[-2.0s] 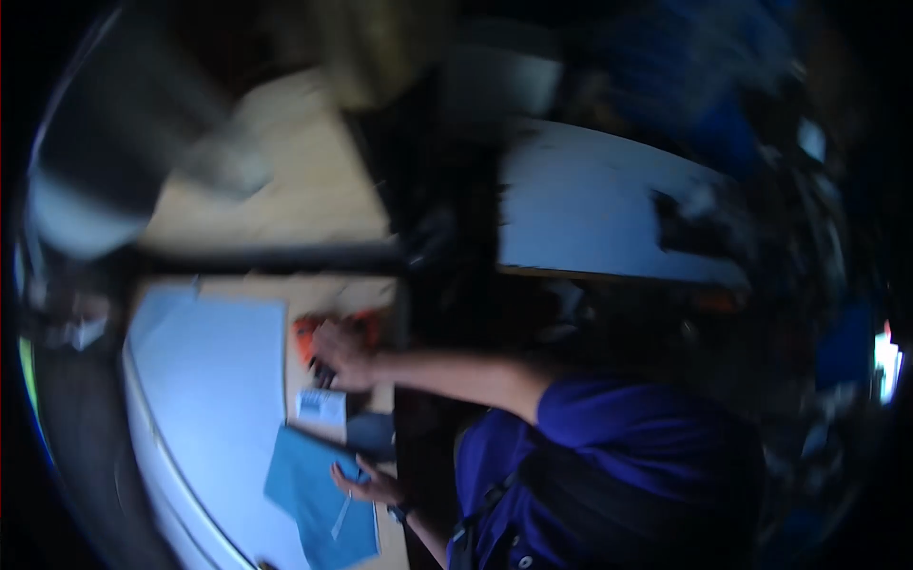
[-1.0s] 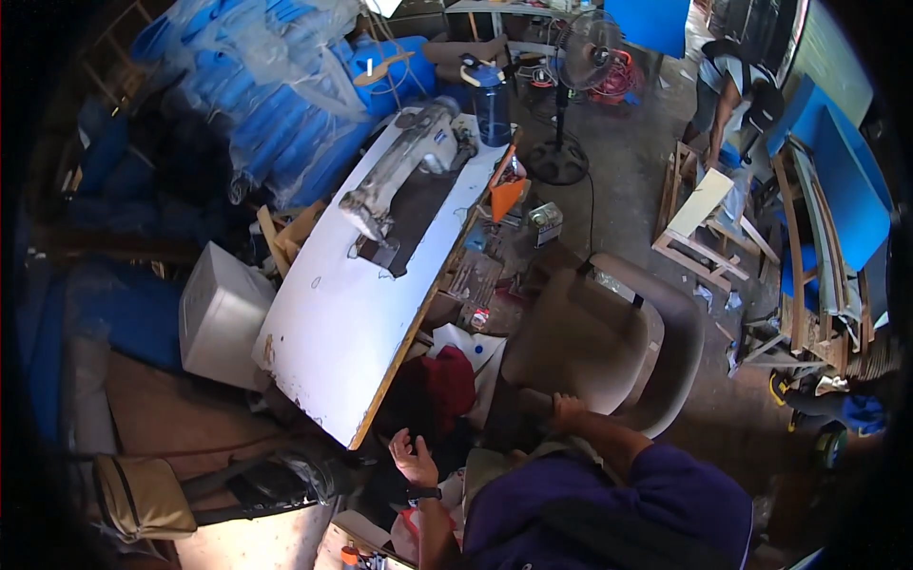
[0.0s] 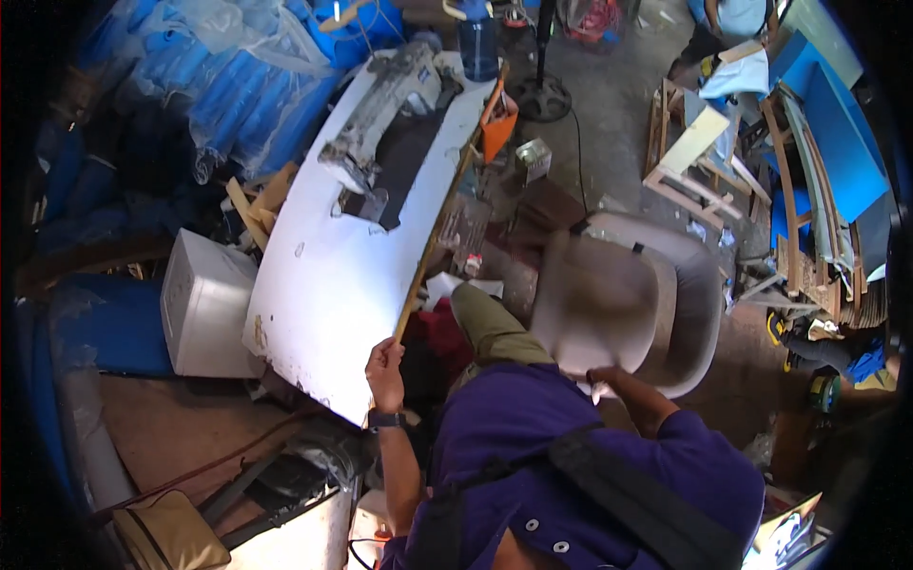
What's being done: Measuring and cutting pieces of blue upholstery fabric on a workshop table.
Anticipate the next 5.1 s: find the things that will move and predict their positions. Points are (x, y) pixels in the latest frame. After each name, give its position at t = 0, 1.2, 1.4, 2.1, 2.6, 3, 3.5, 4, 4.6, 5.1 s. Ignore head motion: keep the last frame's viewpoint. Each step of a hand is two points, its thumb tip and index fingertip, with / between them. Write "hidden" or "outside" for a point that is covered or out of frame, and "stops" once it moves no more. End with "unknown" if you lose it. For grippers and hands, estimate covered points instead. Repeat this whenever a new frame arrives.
blue water bottle with tan handle: (478, 43) (475, 42) (485, 39) (444, 122) (398, 208) (393, 140) (461, 113) (500, 85) (474, 39) (451, 32)
brown padded office chair: (625, 304) (698, 178) stops
left hand: (392, 347)/(389, 341) (491, 148)/(487, 143) (440, 207)/(437, 203) (440, 174)/(417, 164) (295, 237)/(313, 196) (286, 178)/(319, 113) (343, 129)/(375, 89) (382, 125)/(408, 74) (338, 65)/(378, 30) (332, 79)/(366, 26)
right hand: (592, 397)/(589, 381) (464, 54)/(488, 21) (474, 55)/(496, 23) (422, 169)/(458, 55) (499, 176)/(534, 105) (519, 164)/(550, 92) (565, 151)/(597, 83) (608, 150)/(634, 83) (597, 104)/(602, 26) (565, 46)/outside

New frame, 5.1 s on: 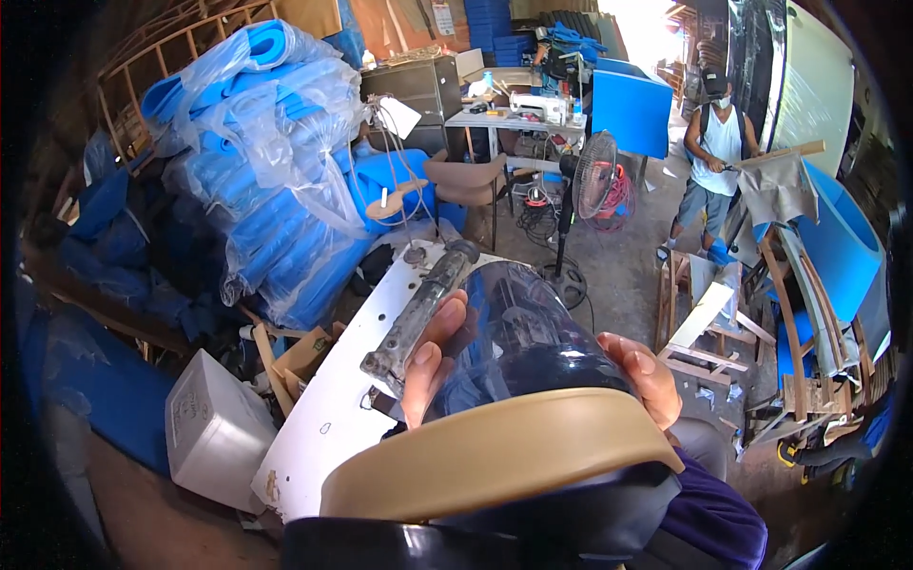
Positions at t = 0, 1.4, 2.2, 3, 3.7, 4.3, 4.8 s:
blue water bottle with tan handle: (528, 392) (523, 445) (481, 417) (458, 433) (403, 518) outside outside
left hand: (403, 370)/(434, 313) (498, 439)/(462, 369) (516, 448)/(476, 383) (462, 400)/(423, 351) (345, 535)/(358, 537) outside (503, 569)/outside
right hand: (614, 412)/(624, 358) (521, 448)/(538, 338) (491, 468)/(492, 383) (473, 449)/(442, 397) (459, 516)/(389, 484) (373, 490)/(349, 478) (348, 479)/(327, 466)

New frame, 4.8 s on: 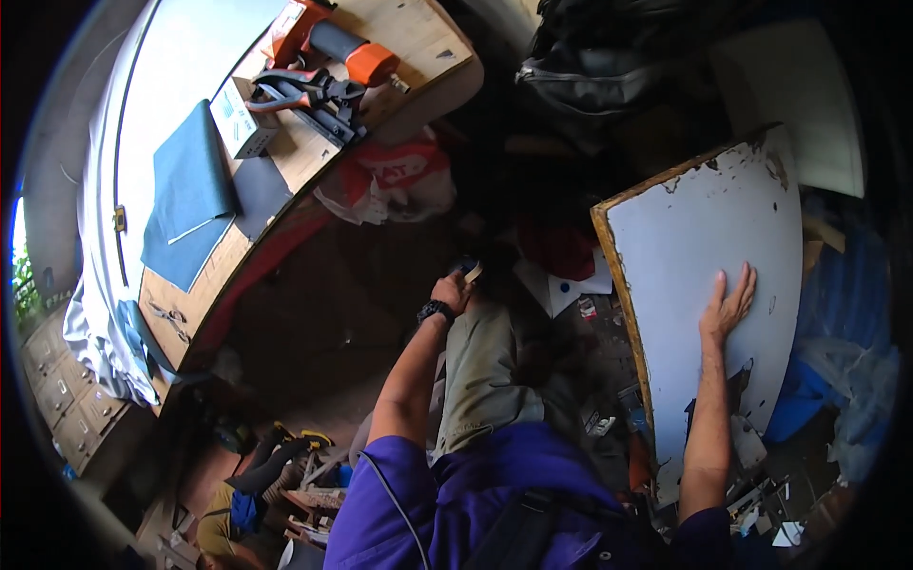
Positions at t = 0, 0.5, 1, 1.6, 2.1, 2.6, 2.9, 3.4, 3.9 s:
blue water bottle with tan handle: (464, 269) (486, 271) (540, 291) (568, 298) (588, 323) (616, 321) hidden hidden hidden
left hand: (473, 283)/(463, 280) (497, 286)/(487, 286) (549, 312)/(538, 311) (569, 318)/(559, 310) (589, 319)/(583, 310) (624, 310)/(619, 302) (673, 306)/(682, 302) (640, 307)/(648, 301) (581, 290)/(587, 283)
right hand: (719, 273)/(745, 261) (727, 269)/(750, 259) (695, 300)/(727, 280) (657, 319)/(698, 295) (646, 419)/(676, 415) (649, 406)/(683, 405) (639, 408)/(674, 408) (640, 422)/(674, 415) (636, 419)/(671, 411)

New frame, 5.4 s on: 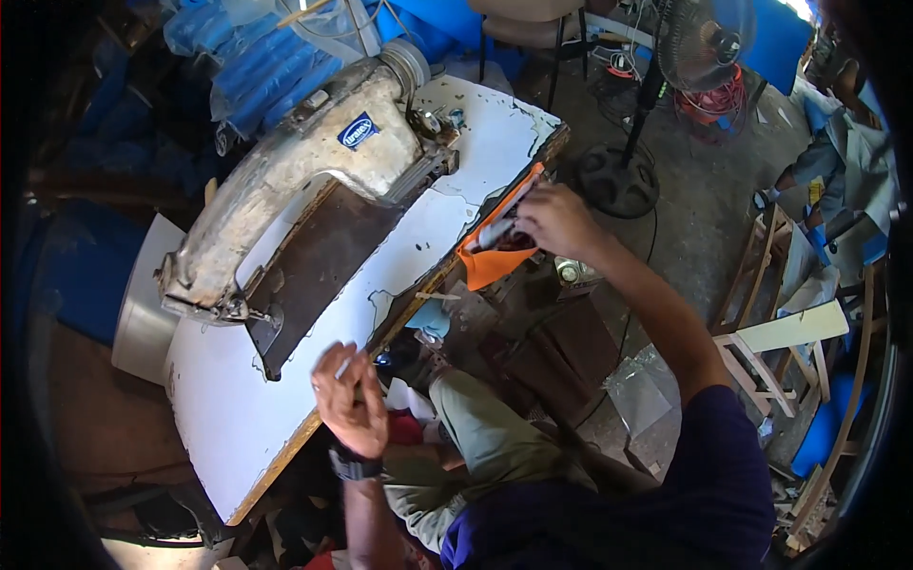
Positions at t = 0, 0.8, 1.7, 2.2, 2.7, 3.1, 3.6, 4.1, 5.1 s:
red thread snips: hidden (526, 303) hidden hidden (481, 429) (504, 413) (498, 391) hidden hidden
gray thread spool: hidden hidden hidden hidden (531, 194) (532, 258) (519, 329) (532, 342) (528, 366)
left hand: (365, 371)/(362, 355) (530, 305)/(533, 278) (553, 386)/(554, 378) (492, 427)/(487, 420) (493, 434)/(487, 420) (503, 427)/(500, 414) (509, 397)/(495, 373) (530, 358)/(518, 328) (537, 372)/(525, 352)
right hand: (527, 222)/(522, 211) (549, 303)/(549, 286) (539, 193)/(542, 184) (484, 371)/(490, 336) (544, 204)/(536, 185) (551, 260)/(536, 237) (538, 338)/(525, 312) (546, 351)/(538, 324) (524, 223)/(527, 212)

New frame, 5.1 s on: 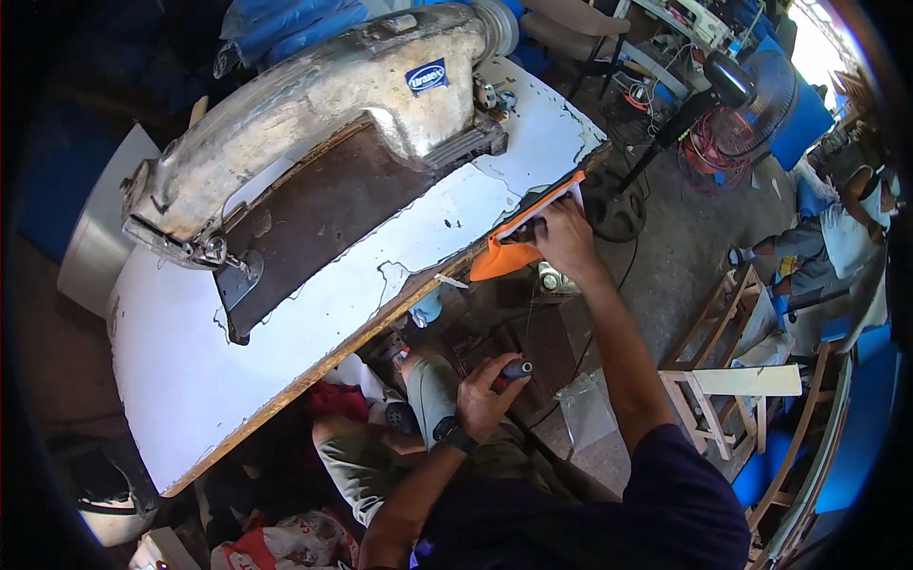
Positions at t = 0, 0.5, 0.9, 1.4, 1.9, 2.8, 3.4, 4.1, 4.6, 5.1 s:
gray thread spool: (516, 369) (502, 367) (493, 360) (564, 230) hidden hidden hidden hidden hidden hidden
teal thread spool: hidden hidden (542, 227) (627, 232) (559, 276) outside outside outside outside outside
left hand: (524, 377)/(516, 354) (509, 377)/(499, 356) (502, 369)/(491, 348) (561, 247)/(549, 222) (530, 321)/(530, 282) outside outside outside outside outside
right hand: (536, 223)/(542, 212) (539, 219)/(539, 205) (558, 238)/(555, 220) (644, 248)/(642, 232) (557, 280)/(547, 263) outside outside outside outside outside

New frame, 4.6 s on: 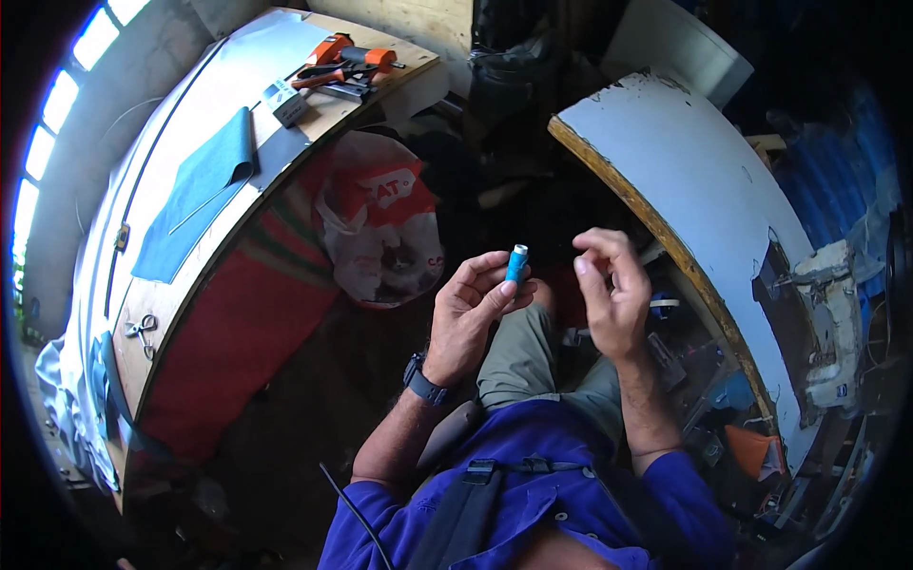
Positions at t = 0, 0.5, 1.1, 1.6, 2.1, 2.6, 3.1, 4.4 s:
teal thread spool: (515, 265) (554, 284) (541, 288) (539, 297) (530, 300) (534, 316) (530, 330) (545, 321)
left hand: (511, 285)/(508, 255) (556, 307)/(552, 276) (543, 309)/(525, 267) (528, 309)/(523, 277) (517, 312)/(514, 286) (531, 328)/(520, 300) (521, 326)/(518, 296) (534, 324)/(553, 333)
right hand: (584, 262)/(581, 242) (573, 293)/(579, 287) (567, 301)/(567, 300) (556, 330)/(559, 330) (582, 307)/(590, 304) (554, 319)/(554, 307) (566, 313)/(557, 318) (579, 319)/(575, 320)

